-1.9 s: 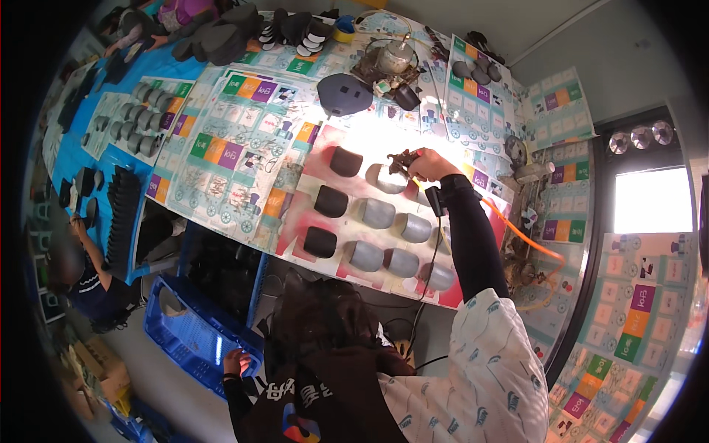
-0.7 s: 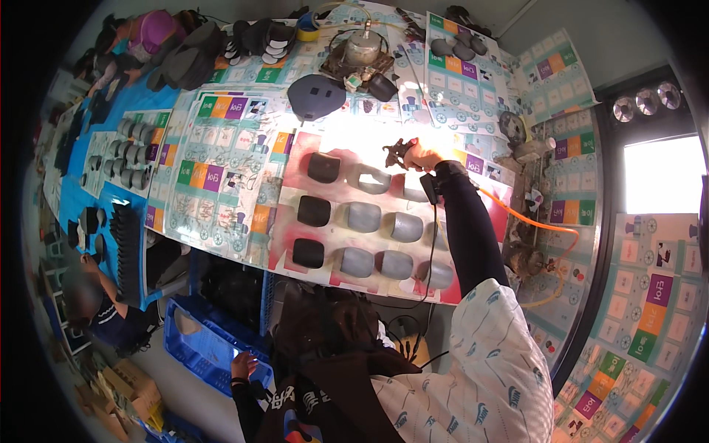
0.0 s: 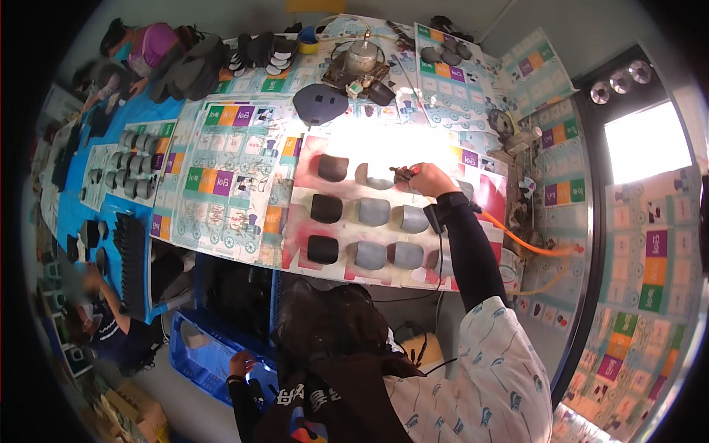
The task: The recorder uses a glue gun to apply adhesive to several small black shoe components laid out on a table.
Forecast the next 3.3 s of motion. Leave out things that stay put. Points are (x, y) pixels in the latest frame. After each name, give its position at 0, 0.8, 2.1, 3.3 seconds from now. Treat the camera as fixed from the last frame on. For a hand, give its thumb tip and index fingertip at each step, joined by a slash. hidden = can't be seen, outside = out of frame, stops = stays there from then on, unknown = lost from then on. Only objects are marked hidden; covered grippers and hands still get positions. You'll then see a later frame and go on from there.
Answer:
glue spray gun with orange hose: (404, 175) (332, 291) (344, 273) (334, 220)
left hand: (244, 351)/(248, 349) (213, 313)/(217, 309) (184, 308)/(188, 297) (202, 312)/(206, 302)
right hand: (412, 180)/(409, 176) (339, 302)/(339, 290) (353, 280)/(352, 271) (344, 230)/(349, 228)

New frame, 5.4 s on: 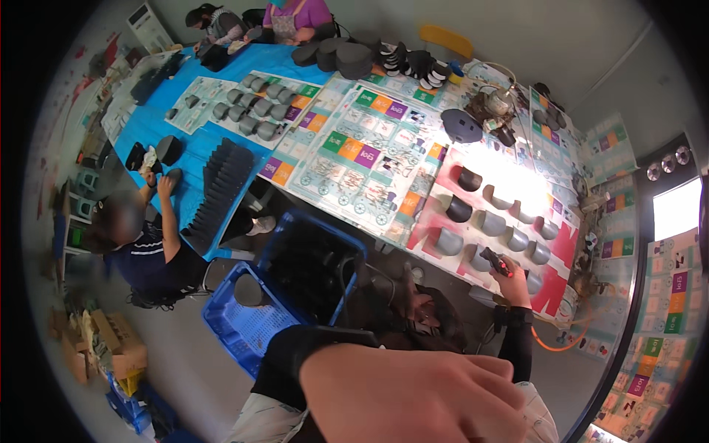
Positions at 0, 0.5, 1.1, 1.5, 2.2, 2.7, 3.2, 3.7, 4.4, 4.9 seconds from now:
glue spray gun with orange hose: (496, 261) (490, 249) (466, 239) (467, 230) (475, 214) (480, 218) (479, 190) (479, 188) (481, 192) (483, 205)
left hand: outside outside (445, 308)/(441, 263) (307, 245)/(309, 239) (291, 281)/(294, 280) (291, 285)/(294, 283) (289, 297)/(291, 296) (295, 308)/(297, 306) (292, 294)/(294, 293) (286, 299)/(289, 297)
right hand: (491, 272)/(498, 259) (487, 260)/(492, 250) (473, 247)/(475, 241) (473, 240)/(473, 234) (476, 221)/(476, 215) (486, 224)/(483, 220) (483, 201)/(483, 199) (485, 197)/(486, 197) (487, 198)/(483, 195) (489, 212)/(486, 205)

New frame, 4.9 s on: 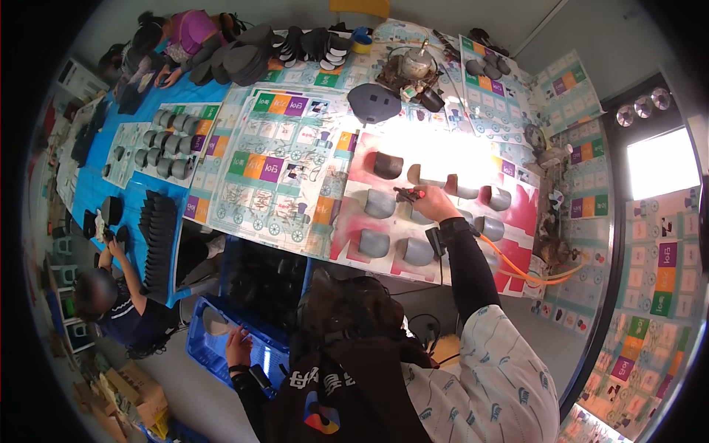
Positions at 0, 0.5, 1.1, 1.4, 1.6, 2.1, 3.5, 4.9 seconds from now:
glue spray gun with orange hose: (408, 195) (398, 195) (405, 179) (408, 170) (401, 160) (407, 162) (401, 141) (397, 148)
left hand: (237, 330)/(240, 327) (233, 327)/(236, 324) (242, 342)/(245, 338) (248, 349)/(250, 343) (253, 351)/(254, 344) (254, 349)/(257, 346) (254, 353)/(258, 349) (265, 350)/(266, 344)
right hand: (415, 203)/(412, 194) (407, 204)/(404, 197) (405, 182)/(402, 178) (408, 174)/(407, 173) (405, 166)/(402, 163) (416, 169)/(413, 163) (415, 147)/(413, 145) (409, 156)/(412, 156)

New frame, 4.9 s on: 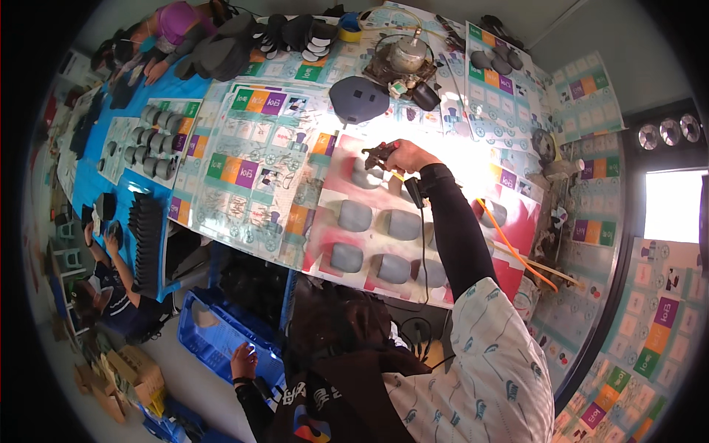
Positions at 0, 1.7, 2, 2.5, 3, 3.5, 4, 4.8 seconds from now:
glue spray gun with orange hose: (379, 155) (511, 305) stops
curved dark toe cap: (346, 257) (342, 248) (340, 257) (238, 241) (201, 219) (209, 201) (233, 109) (242, 101)
curved dark toe cap: (393, 269) (393, 269) (393, 269) (388, 261) (349, 245) (228, 209) (255, 107) (264, 104)
left hand: (245, 348)/(247, 342) (356, 260)/(316, 235) (342, 275)/(315, 238) (252, 256)/(221, 226) (214, 230)/(185, 209) (206, 211)/(207, 180) (227, 113)/(235, 87) (245, 95)/(238, 89)
right hand: (391, 166)/(394, 166) (453, 296)/(463, 282) (416, 298)/(426, 283) (374, 268)/(416, 262) (337, 257)/(372, 231) (237, 225)/(234, 185) (261, 123)/(265, 84) (264, 144)/(282, 113)

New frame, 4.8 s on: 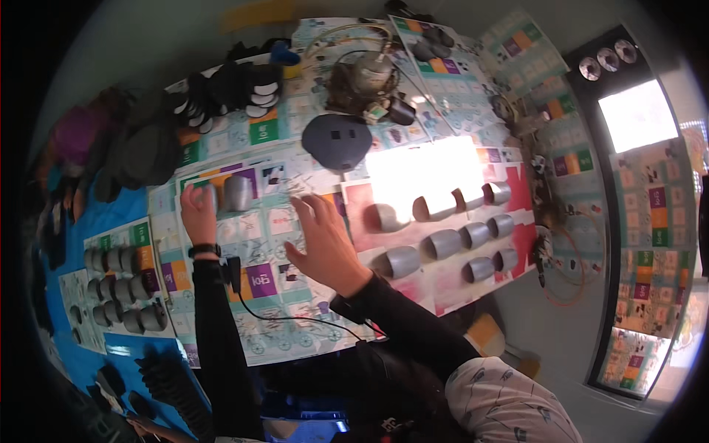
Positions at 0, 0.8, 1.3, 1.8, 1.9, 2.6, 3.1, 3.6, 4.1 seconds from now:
curved dark toe cap: (400, 261) (424, 258) (241, 272) (222, 246) (226, 245) (216, 250) stops
curved dark toe cap: (443, 244) (439, 242) (316, 213) (281, 185) stops
curved dark toe cap: (389, 217) (389, 217) (389, 217) (389, 217) (389, 217) (386, 216) (346, 224) (253, 239) (247, 239)
curved dark toe cap: (438, 206) (438, 206) (438, 206) (438, 206) (438, 206) (429, 206) (427, 199) (287, 232) (293, 229)
left hand: (208, 189)/(192, 184) (413, 261)/(371, 254) (242, 284)/(218, 249) (220, 251)/(216, 219) (234, 261)/(225, 224) (414, 219)/(367, 208) (359, 240)/(317, 209) (249, 253)/(245, 219) (277, 257)/(254, 250)
right hand: (291, 246)/(298, 199) (431, 251)/(463, 224) (326, 227)/(324, 174) (294, 194)/(276, 154) (297, 202)/(280, 155) (419, 215)/(445, 193) (423, 216)/(448, 176) (296, 233)/(281, 206) (377, 289)/(386, 248)

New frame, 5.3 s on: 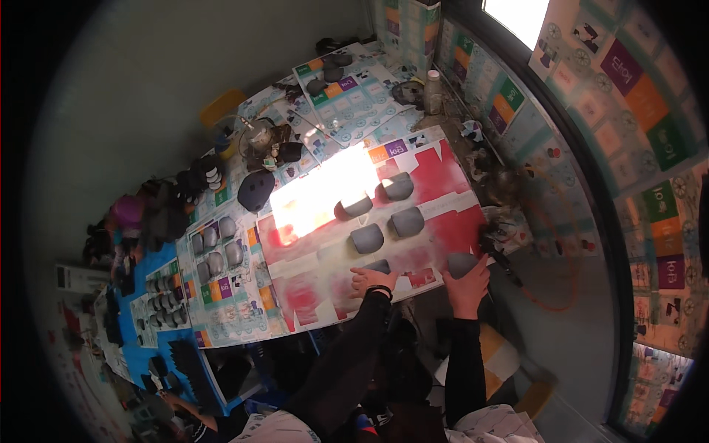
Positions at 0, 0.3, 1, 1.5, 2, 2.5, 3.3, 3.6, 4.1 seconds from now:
curved dark toe cap: (377, 269) (377, 269) (272, 290) (210, 299) stops
curved dark toe cap: (461, 265) (450, 265) (340, 263) (223, 290) stops
curved dark toe cap: (367, 238) (367, 238) (367, 238) (367, 238) (367, 238) (367, 238) (371, 233) (366, 236) (263, 313)
curved dark toe cap: (407, 223) (407, 223) (407, 223) (407, 223) (407, 223) (407, 223) (404, 218) (417, 218) (291, 261)
left hand: (395, 273)/(348, 269) (397, 274)/(353, 271) (283, 300)/(257, 275) (209, 304)/(204, 286) (215, 307)/(204, 286) (224, 305)/(196, 289) (393, 232)/(346, 230) (383, 239)/(339, 236) (261, 315)/(251, 296)
right hand: (448, 274)/(489, 255) (433, 274)/(476, 255) (339, 279)/(347, 239) (230, 298)/(214, 275) (225, 306)/(211, 280) (259, 280)/(261, 254) (398, 230)/(427, 199) (409, 230)/(439, 202) (303, 272)/(291, 235)

